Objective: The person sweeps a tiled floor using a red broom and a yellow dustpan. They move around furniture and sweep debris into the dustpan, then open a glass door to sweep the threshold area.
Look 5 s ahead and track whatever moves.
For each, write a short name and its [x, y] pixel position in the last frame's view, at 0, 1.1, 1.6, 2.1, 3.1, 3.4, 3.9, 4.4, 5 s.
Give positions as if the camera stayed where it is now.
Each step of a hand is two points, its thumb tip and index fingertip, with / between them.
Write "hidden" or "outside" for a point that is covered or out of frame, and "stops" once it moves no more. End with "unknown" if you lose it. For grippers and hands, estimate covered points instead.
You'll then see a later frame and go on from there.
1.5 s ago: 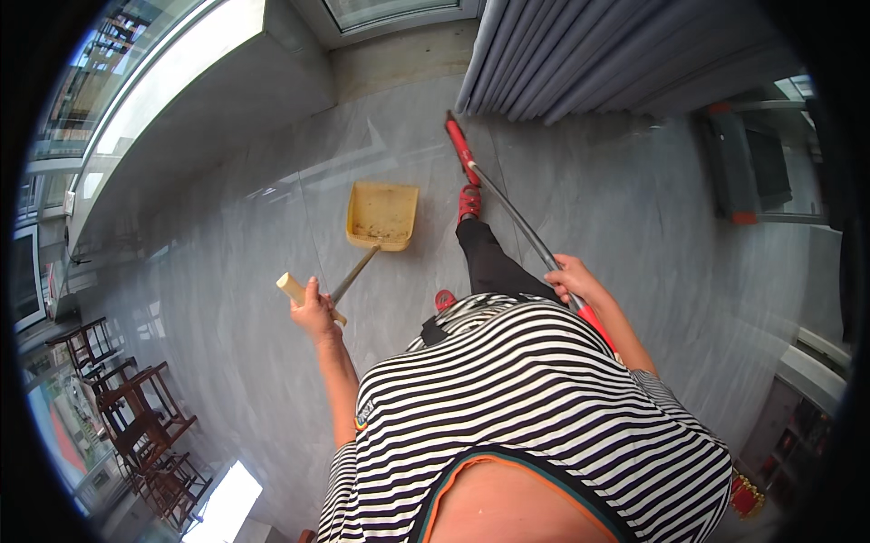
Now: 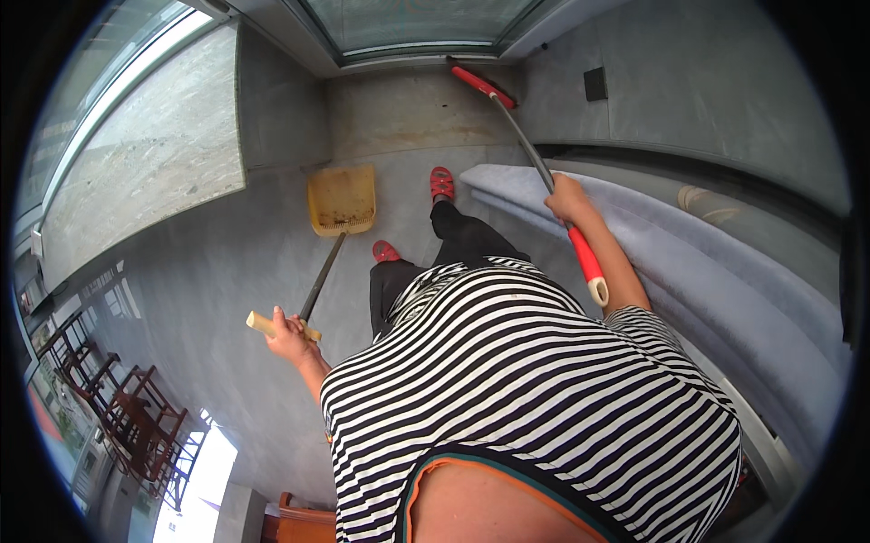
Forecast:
red broom with metal handle: [522, 140] [495, 196] [493, 217] [391, 224] [407, 205] [394, 128] [439, 194] [390, 130] [375, 135]
yellow long-handled dustpan: [343, 208] [346, 220] [340, 242] [323, 241] [323, 237] [322, 230] [321, 232] [316, 233] [307, 237]
left hand: [275, 304]/[281, 320] [302, 271]/[299, 283] [296, 281]/[294, 291] [288, 266]/[289, 277] [284, 276]/[285, 287] [271, 279]/[274, 291] [272, 272]/[274, 282] stops
right hand: [554, 193]/[554, 180] [534, 257]/[535, 250] [506, 263]/[510, 260] [480, 292]/[478, 283] [507, 242]/[495, 224] [428, 154]/[432, 149] [514, 219]/[497, 197] [419, 148]/[423, 150] [405, 160]/[410, 155]

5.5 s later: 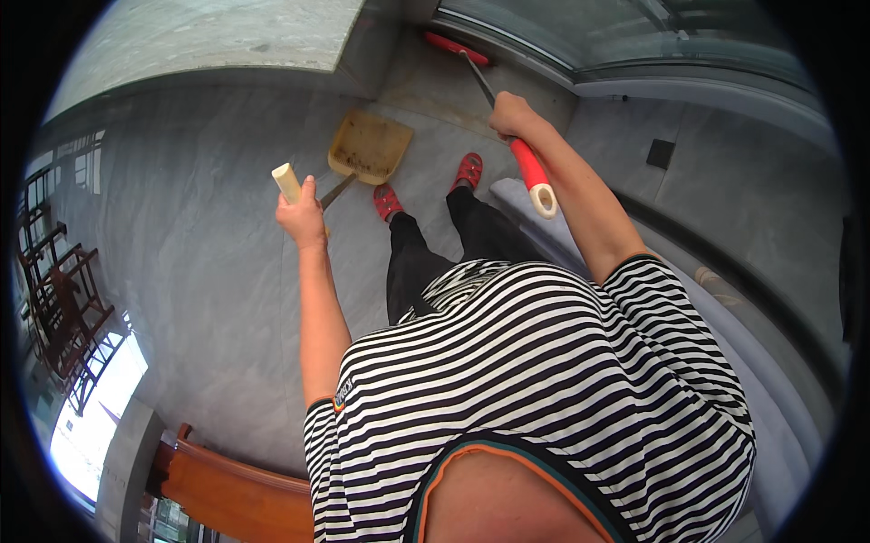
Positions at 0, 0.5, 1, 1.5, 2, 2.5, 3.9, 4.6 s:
red broom with metal handle: [488, 92] [478, 89] [492, 97] [498, 129] [472, 126] [475, 123] [479, 184] [489, 150]
yellow long-handled dustpan: [367, 152] [365, 150] [366, 150] [359, 151] [365, 152] [346, 157] [354, 165] [371, 159]
left hand: [309, 176]/[305, 188] [309, 176]/[305, 188] [309, 178]/[304, 190] [310, 178]/[308, 190] [309, 181]/[303, 192] [279, 216]/[275, 228] [285, 188]/[278, 200] [289, 189]/[282, 201]
right hand: [504, 123]/[505, 127] [488, 117]/[494, 123] [504, 128]/[505, 124] [520, 168]/[525, 168] [469, 143]/[472, 151] [471, 144]/[472, 149] [495, 235]/[500, 246] [488, 176]/[492, 191]

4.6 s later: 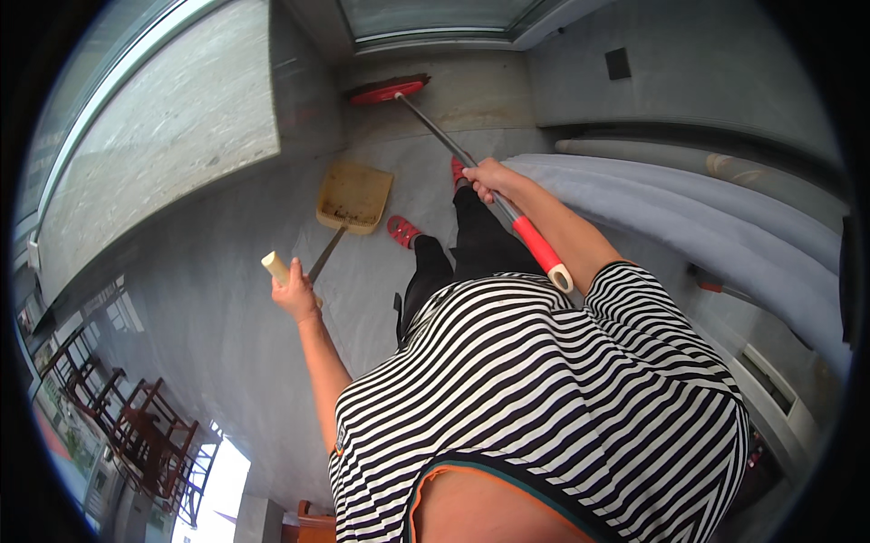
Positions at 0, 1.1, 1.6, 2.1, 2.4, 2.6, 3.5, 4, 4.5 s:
red broom with metal handle: [451, 145] [566, 144] [556, 133] [578, 141] [593, 180] [606, 194] [600, 204] [552, 202] [533, 182]
yellow long-handled dustpan: [352, 202] [375, 186] [378, 184] [382, 180] [380, 180] [381, 178] [394, 176] [379, 198] [366, 204]
right hand: [463, 168]/[473, 180] [586, 190]/[580, 201] [556, 150]/[557, 159] [585, 151]/[572, 157] [616, 207]/[607, 214] [628, 223]/[618, 229] [594, 235]/[599, 235] [574, 253]/[578, 252] [539, 222]/[545, 220]

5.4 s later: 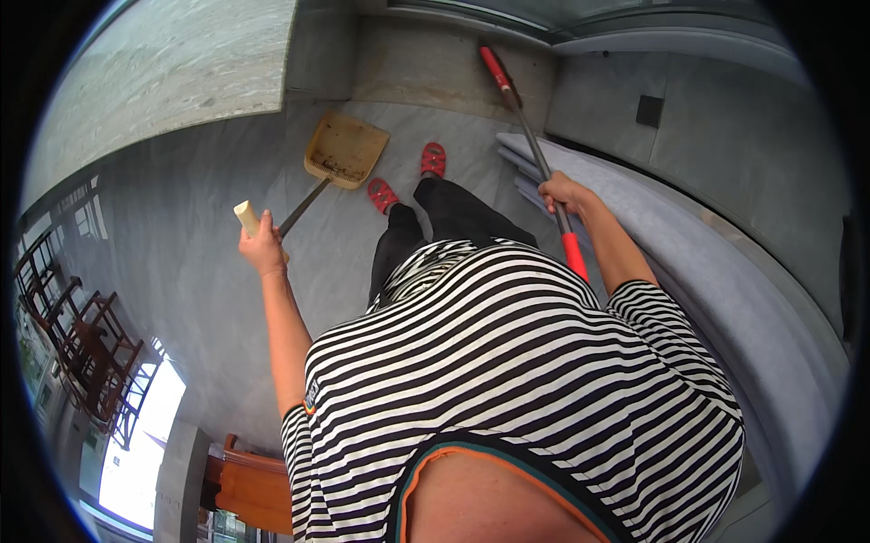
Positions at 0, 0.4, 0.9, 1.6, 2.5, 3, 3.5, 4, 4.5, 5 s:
red broom with metal handle: [534, 145] [440, 160] [520, 97] [482, 108] [431, 109] [382, 221] [319, 241] [221, 219] [307, 231] [317, 272]
yellow long-handled dustpan: [341, 155] [334, 155] [335, 150] [335, 151] [320, 178] [289, 228] [246, 266] [232, 275] [235, 281] [237, 296]
left hand: [267, 210]/[266, 220] [265, 209]/[264, 221] [267, 208]/[266, 220] [265, 208]/[265, 221] [266, 205]/[264, 217] [276, 208]/[275, 217] [212, 286]/[215, 293] [210, 328]/[214, 337] stops
right hand: [539, 191]/[543, 191] [516, 222]/[517, 219] [545, 144]/[548, 142] [544, 165]/[546, 155] [444, 143]/[448, 145] [444, 289]/[452, 277] [382, 297]/[388, 283] [244, 231]/[246, 225] [345, 267]/[351, 261] [344, 309]/[347, 299]

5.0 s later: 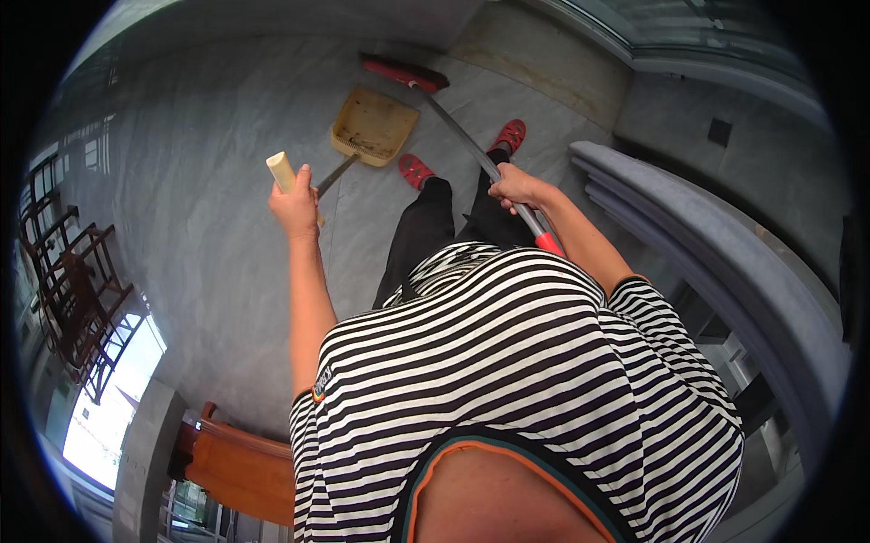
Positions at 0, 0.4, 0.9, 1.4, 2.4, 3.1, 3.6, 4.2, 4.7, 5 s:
red broom with metal handle: [469, 144] [471, 127] [432, 134] [386, 68] outside [389, 66] [398, 75] [396, 65] [393, 53] [396, 60]
yellow long-handled dustpan: [371, 132] [377, 123] [367, 128] [347, 133] [286, 65] [272, 96] [281, 104] [291, 92] [296, 81] [281, 88]
left hand: [306, 166]/[303, 179] [304, 165]/[303, 178] [306, 166]/[307, 178] [288, 203]/[292, 217] [247, 167]/[254, 177] [213, 159]/[212, 173] [222, 158]/[221, 171] [221, 140]/[219, 152] stops
right hand: [491, 192]/[496, 182] [538, 197]/[538, 189] [497, 175]/[500, 173] [468, 102]/[470, 94] outside [419, 108]/[427, 106] [410, 107]/[417, 104] [410, 93]/[418, 89] [409, 78]/[415, 75] [445, 99]/[449, 97]

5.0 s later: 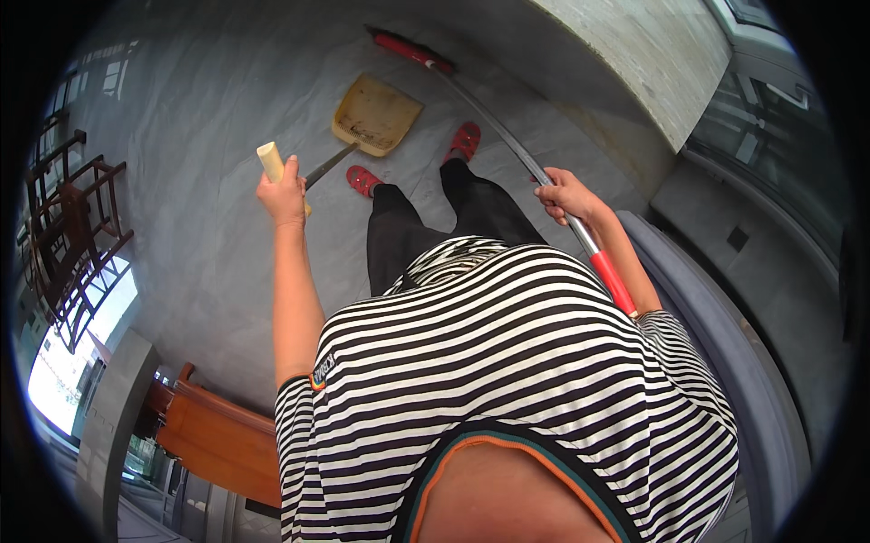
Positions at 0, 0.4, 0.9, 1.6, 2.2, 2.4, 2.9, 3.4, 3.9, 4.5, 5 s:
red broom with metal handle: [500, 130] [461, 171] [392, 182] [229, 220] [268, 52] [277, 12] [180, 28] [82, 91] hidden hidden hidden
yellow long-handled dustpan: [372, 119] [338, 138] [248, 194] [196, 231] [154, 202] [145, 198] [107, 209] [78, 187] [79, 171] [51, 190] hidden
left hand: [295, 155]/[291, 169] [302, 152]/[298, 164] [201, 218]/[203, 227] [178, 253]/[182, 262] [156, 297]/[163, 305] [150, 298]/[158, 302] [111, 275]/[115, 278] [83, 246]/[86, 248] [73, 233]/[81, 239] [51, 206]/[48, 210] [47, 174]/[46, 176]
right hand: [537, 191]/[539, 188] [475, 226]/[480, 217] [416, 247]/[421, 237] [279, 250]/[281, 248] [285, 74]/[287, 73] [294, 31]/[295, 31] [188, 30]/[185, 29] [86, 89]/[87, 85] unknown

